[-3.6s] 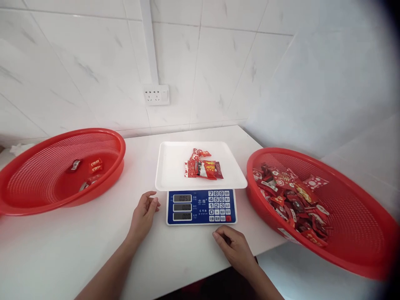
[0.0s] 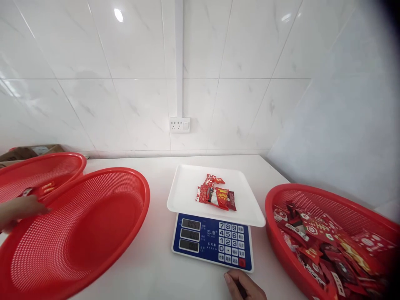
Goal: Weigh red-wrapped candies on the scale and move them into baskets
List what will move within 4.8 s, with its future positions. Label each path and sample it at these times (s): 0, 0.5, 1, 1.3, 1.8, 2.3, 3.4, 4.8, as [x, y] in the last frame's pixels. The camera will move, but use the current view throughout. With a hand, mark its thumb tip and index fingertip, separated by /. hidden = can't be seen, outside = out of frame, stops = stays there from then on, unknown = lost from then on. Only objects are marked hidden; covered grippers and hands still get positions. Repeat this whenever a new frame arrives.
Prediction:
red, yellow and white candy packet: [220, 197] [220, 197] [220, 197] [220, 197] [210, 197] [213, 189] [140, 177] [140, 177]
red and white patterned candy packet: [203, 194] [203, 194] [203, 194] [203, 194] [203, 194] hidden [190, 194] [95, 198]
red and white patterned candy packet: [209, 181] [209, 181] [209, 181] [209, 181] [209, 181] [209, 181] [209, 181] [186, 168]

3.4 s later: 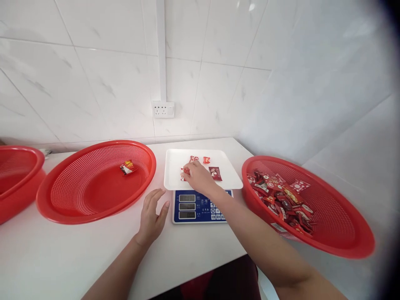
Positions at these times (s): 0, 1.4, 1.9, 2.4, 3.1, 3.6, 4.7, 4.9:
red and white patterned candy packet: [185, 173] [83, 192] [83, 192] [83, 192] [83, 192] [83, 192] hidden hidden
red and white patterned candy packet: [194, 159] [174, 153] [107, 182] stops
small orange-red candy: [206, 159] [206, 159] [205, 159] [209, 170] [145, 153] [108, 194] stops
dark red candy packet: [215, 173] [215, 173] [215, 173] [214, 173] [105, 202] stops
left hand: [166, 202]/[166, 191] [159, 196]/[160, 189] stops
right hand: [183, 173]/[183, 171] [172, 154]/[171, 153] [202, 162]/[201, 158] [209, 174]/[207, 170] [133, 160]/[129, 152] [198, 177]/[191, 170] [291, 183]/[290, 179] [290, 180]/[290, 174]

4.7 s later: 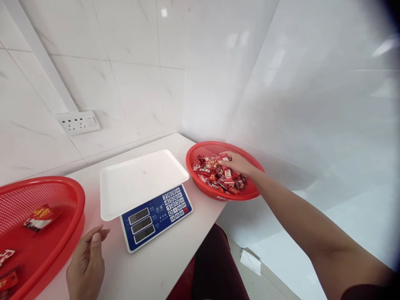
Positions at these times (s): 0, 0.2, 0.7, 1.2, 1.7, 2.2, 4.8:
red and gold candy packet: hidden hidden hidden [196, 149] [148, 176] stops
right hand: [219, 161]/[219, 157] [218, 159]/[218, 154] [220, 169]/[219, 160] [202, 150]/[197, 145] [210, 181]/[207, 163] [213, 178]/[206, 163] [232, 166]/[229, 159]

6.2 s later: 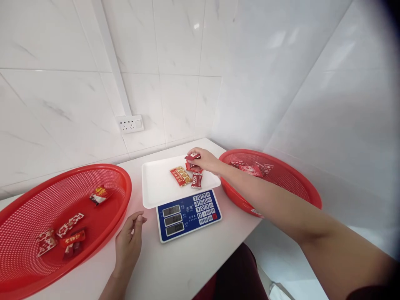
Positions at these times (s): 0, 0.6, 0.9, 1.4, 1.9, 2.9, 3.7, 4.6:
red candy packet with white label: [193, 156] [187, 156] [187, 158] [192, 156] [250, 186] [233, 197] hidden hidden
left hand: [141, 217]/[142, 215] [141, 218]/[142, 214] [142, 218]/[142, 215] [141, 218]/[143, 215] [141, 218]/[143, 214] [141, 216]/[142, 214] [115, 219]/[128, 211] unknown
right hand: [188, 161]/[188, 156] [182, 161]/[182, 158] [183, 163]/[183, 157] [186, 159]/[186, 156] [244, 177]/[237, 179] [232, 192]/[225, 197] [223, 214]/[213, 207] [214, 231]/[209, 231]

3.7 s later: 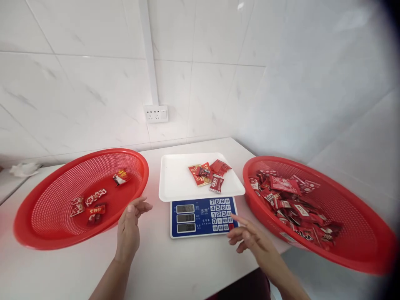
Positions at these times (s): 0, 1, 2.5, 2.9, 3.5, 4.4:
right hand: [245, 229]/[231, 217] [229, 243]/[222, 240] [229, 247]/[223, 243] [229, 247]/[222, 244] [230, 249]/[222, 245] [229, 234]/[221, 231]

